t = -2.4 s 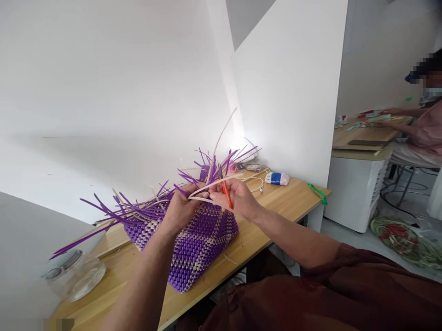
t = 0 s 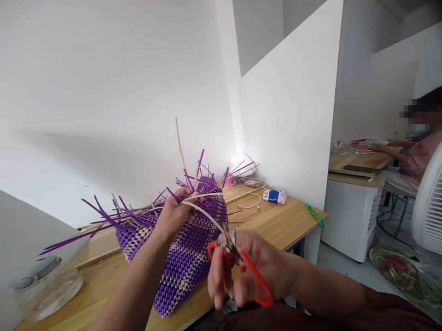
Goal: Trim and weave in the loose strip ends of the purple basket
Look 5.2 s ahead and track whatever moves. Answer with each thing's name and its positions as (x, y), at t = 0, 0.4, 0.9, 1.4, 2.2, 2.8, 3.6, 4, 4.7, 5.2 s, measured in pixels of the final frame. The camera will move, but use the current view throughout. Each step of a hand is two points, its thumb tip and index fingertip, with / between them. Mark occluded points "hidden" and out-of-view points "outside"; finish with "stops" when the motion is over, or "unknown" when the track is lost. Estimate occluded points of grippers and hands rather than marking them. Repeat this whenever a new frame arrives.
red-handled scissors: hidden (222, 242) (211, 228) (183, 192) (192, 186) (196, 185) (212, 223) (211, 215) (206, 210) (202, 210)
purple woven basket: (174, 248) (173, 253) (176, 255) (177, 257) (179, 254) (178, 252) (176, 257) stops
left hand: (201, 195)/(195, 199) (198, 191)/(198, 192) (189, 189)/(197, 189) (197, 201)/(201, 202) (199, 210)/(202, 202) (198, 205)/(199, 196) (196, 198)/(192, 199) (193, 196)/(192, 197) (192, 193)/(197, 189) (194, 195)/(196, 190)

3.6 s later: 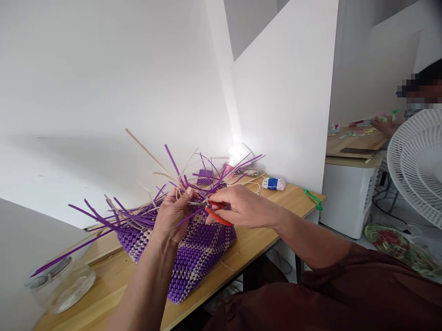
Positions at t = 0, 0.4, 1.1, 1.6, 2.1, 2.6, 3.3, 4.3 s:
red-handled scissors: (213, 211) (212, 204) (207, 200) (203, 200) (201, 200) (227, 188) (226, 190) (192, 210)
left hand: (196, 189)/(192, 190) (193, 186)/(192, 188) (192, 184)/(196, 180) (194, 186)/(195, 181) (194, 186)/(195, 185) (197, 188)/(196, 190) (202, 194)/(199, 196) (196, 183)/(196, 182)
right hand: (211, 214)/(225, 218) (209, 207)/(217, 209) (201, 204)/(211, 204) (198, 202)/(213, 203) (195, 201)/(207, 204) (221, 196)/(236, 192) (224, 192)/(232, 191) (196, 216)/(202, 213)

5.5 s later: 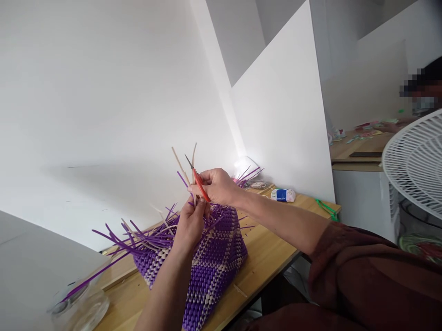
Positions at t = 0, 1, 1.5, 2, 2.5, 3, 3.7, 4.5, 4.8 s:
red-handled scissors: (198, 180) (229, 206) (226, 224) (225, 218) (209, 189) (219, 197) (213, 207) (212, 211) (216, 209)
left hand: (207, 195)/(206, 207) (202, 195)/(198, 199) (199, 195)/(195, 200) (203, 194)/(199, 198) stops
right hand: (188, 194)/(193, 193) (221, 207)/(220, 217) (224, 225)/(225, 227) (222, 224)/(223, 224) (199, 195)/(205, 196) (210, 199)/(213, 206) (204, 208)/(209, 214) (202, 210)/(213, 218) (208, 207)/(213, 216)

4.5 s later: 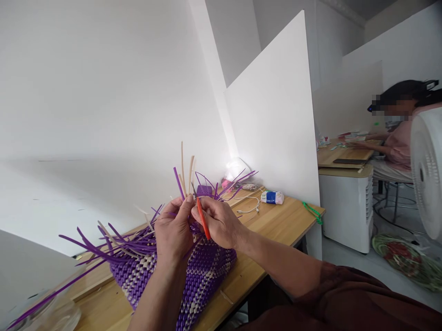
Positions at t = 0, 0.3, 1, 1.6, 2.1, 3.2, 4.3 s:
red-handled scissors: (201, 213) (206, 212) (233, 205) (235, 208) (236, 209) (235, 210) (232, 210)
purple woven basket: (180, 276) (181, 274) (186, 261) stops
left hand: (194, 196)/(188, 201) (194, 196)/(190, 201) (202, 205)/(198, 207) (201, 209)/(197, 209) (201, 212)/(197, 211) (200, 212)/(195, 213) (199, 212)/(194, 213)
right hand: (191, 213)/(202, 221) (197, 209)/(203, 219) (228, 215)/(246, 206) (230, 214)/(247, 207) (231, 216)/(248, 209) (231, 220)/(247, 211) (230, 222)/(245, 211)

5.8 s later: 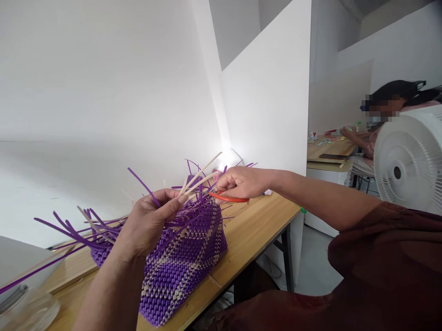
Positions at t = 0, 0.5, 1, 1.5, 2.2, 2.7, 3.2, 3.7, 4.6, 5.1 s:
red-handled scissors: (222, 196) (201, 202) (178, 203) (171, 205) (192, 193) (210, 195) (215, 196) (182, 179) (189, 173) (192, 201)
purple woven basket: (170, 255) (163, 264) (165, 267) (162, 269) (164, 262) (166, 257) (165, 256) (164, 260) stops
left hand: (187, 197)/(182, 200) (174, 183)/(169, 187) (166, 179)/(162, 189) (166, 182)/(162, 189) (167, 183)/(166, 188) (181, 194)/(177, 196) (185, 197)/(181, 201) (183, 189)/(180, 192) (168, 184)/(167, 187) (168, 184)/(161, 189)
right hand: (217, 206)/(237, 197) (192, 216)/(209, 206) (170, 214)/(185, 208) (160, 208)/(177, 210) (180, 198)/(198, 201) (199, 205)/(217, 202) (205, 207)/(226, 198) (173, 199)/(191, 190) (171, 182)/(183, 187) (178, 207)/(196, 209)

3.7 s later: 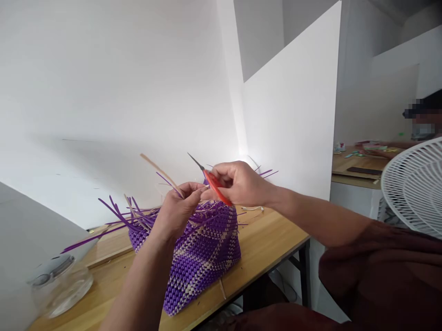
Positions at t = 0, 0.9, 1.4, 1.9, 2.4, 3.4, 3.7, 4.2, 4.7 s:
red-handled scissors: (212, 181) (216, 177) (217, 202) (208, 201) (220, 194) (244, 201) (242, 197) (217, 204) (207, 202)
left hand: (210, 190)/(206, 193) (199, 185)/(196, 187) (199, 185)/(191, 189) (201, 183)/(198, 185) (202, 187)/(199, 186) (214, 202)/(212, 205) (213, 197)/(209, 196) (200, 183)/(196, 190) (200, 185)/(194, 191)
right hand: (205, 198)/(219, 192) (201, 183)/(210, 189) (205, 206)/(220, 210) (196, 200)/(204, 211) (208, 194)/(223, 202) (236, 209)/(257, 201) (233, 203)/(255, 197) (208, 210)/(222, 207) (197, 209)/(208, 209)

